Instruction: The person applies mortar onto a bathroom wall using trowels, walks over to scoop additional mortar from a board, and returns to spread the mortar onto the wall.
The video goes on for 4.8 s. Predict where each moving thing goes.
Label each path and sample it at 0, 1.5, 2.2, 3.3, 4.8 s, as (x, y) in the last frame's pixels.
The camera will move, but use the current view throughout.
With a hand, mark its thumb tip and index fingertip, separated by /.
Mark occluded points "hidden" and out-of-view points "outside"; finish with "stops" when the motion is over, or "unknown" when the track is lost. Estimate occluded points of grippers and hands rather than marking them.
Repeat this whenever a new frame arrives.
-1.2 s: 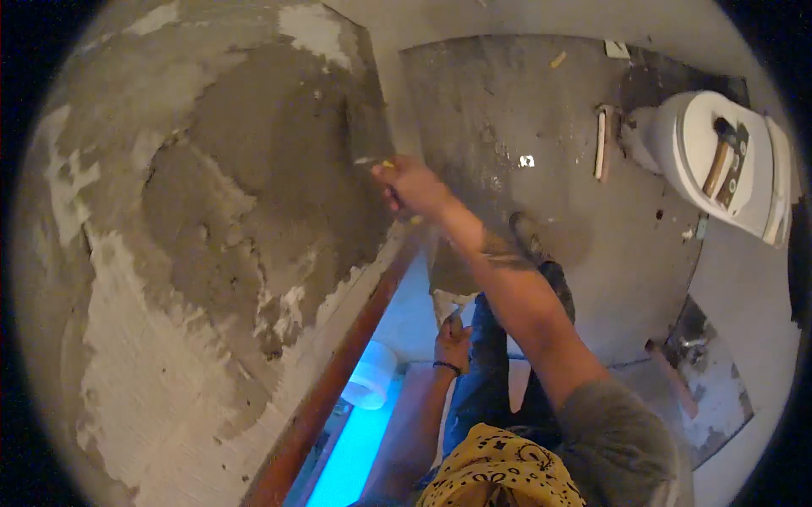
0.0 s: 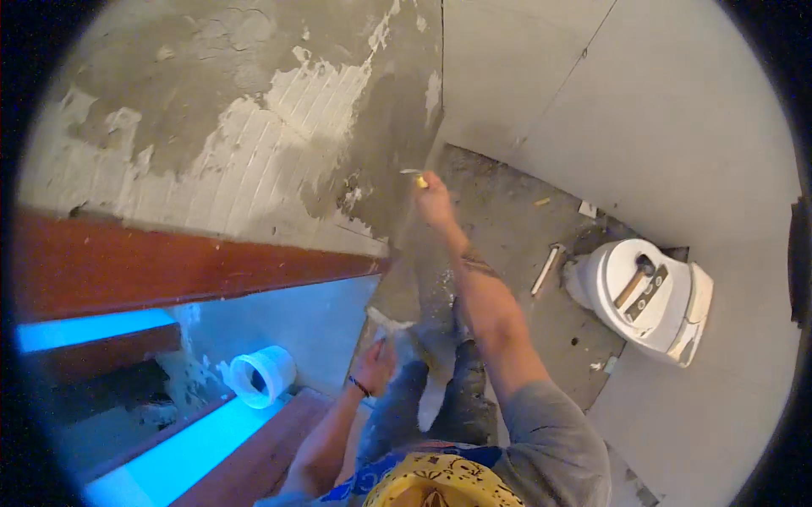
pointed trowel with blue and yellow handle: (411, 171) (468, 281) (388, 300) (359, 258) (319, 273)
wide scraper trowel with wooden handle: (387, 323) (398, 302) (366, 343) (368, 364) (296, 384)
left hand: (395, 350)/(395, 340) (406, 324)/(395, 303) (359, 368)/(347, 346) (381, 392)/(367, 380) (309, 379)/(312, 381)
right hand: (417, 183)/(420, 182) (473, 290)/(470, 294) (383, 284)/(378, 291) (354, 246)/(355, 251) (332, 277)/(325, 267)

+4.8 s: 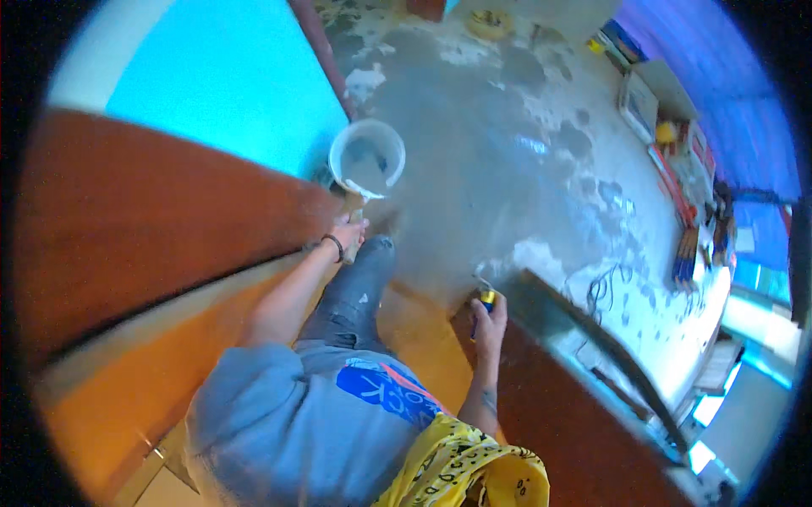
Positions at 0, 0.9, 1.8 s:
pointed trowel with blue and yellow handle: (481, 283) (437, 46) (254, 58)
wide scraper trowel with wooden handle: (360, 196) (340, 83) (249, 92)
left hand: (365, 216)/(361, 216) (357, 89)/(354, 92) (259, 88)/(252, 95)
right hand: (475, 298)/(484, 290) (459, 55)/(458, 52) (268, 53)/(263, 53)

